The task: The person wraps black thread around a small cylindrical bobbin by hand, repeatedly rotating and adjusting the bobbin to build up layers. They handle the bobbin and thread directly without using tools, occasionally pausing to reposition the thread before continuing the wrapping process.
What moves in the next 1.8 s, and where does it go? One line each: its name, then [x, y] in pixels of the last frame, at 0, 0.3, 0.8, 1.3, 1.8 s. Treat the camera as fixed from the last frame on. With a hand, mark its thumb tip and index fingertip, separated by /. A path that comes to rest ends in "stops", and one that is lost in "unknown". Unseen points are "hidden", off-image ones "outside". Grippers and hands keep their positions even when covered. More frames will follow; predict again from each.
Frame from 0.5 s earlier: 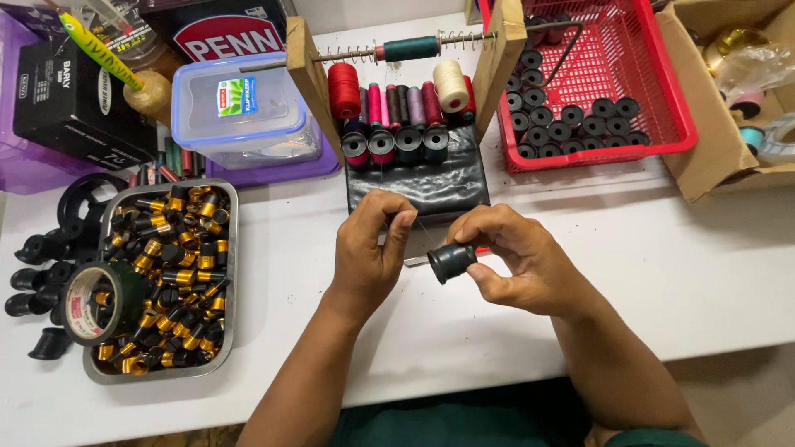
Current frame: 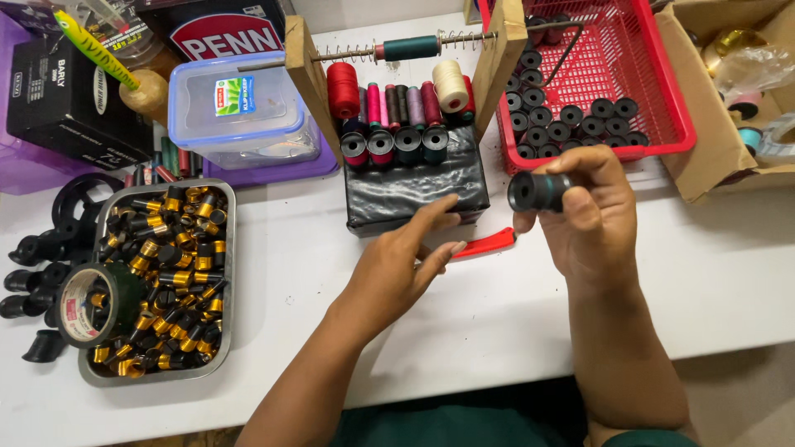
small black bobbin with dark thread: [539, 191] [525, 166] [445, 241] [485, 270] [508, 177]
left hand: [457, 248]/[455, 201] [460, 255]/[466, 249] [414, 216]/[416, 217] [429, 219]/[416, 217] [450, 276]/[451, 274]
right hand: [577, 194]/[559, 170] [550, 164]/[545, 155] [455, 247]/[451, 223] [500, 278]/[489, 246] [525, 172]/[523, 163]

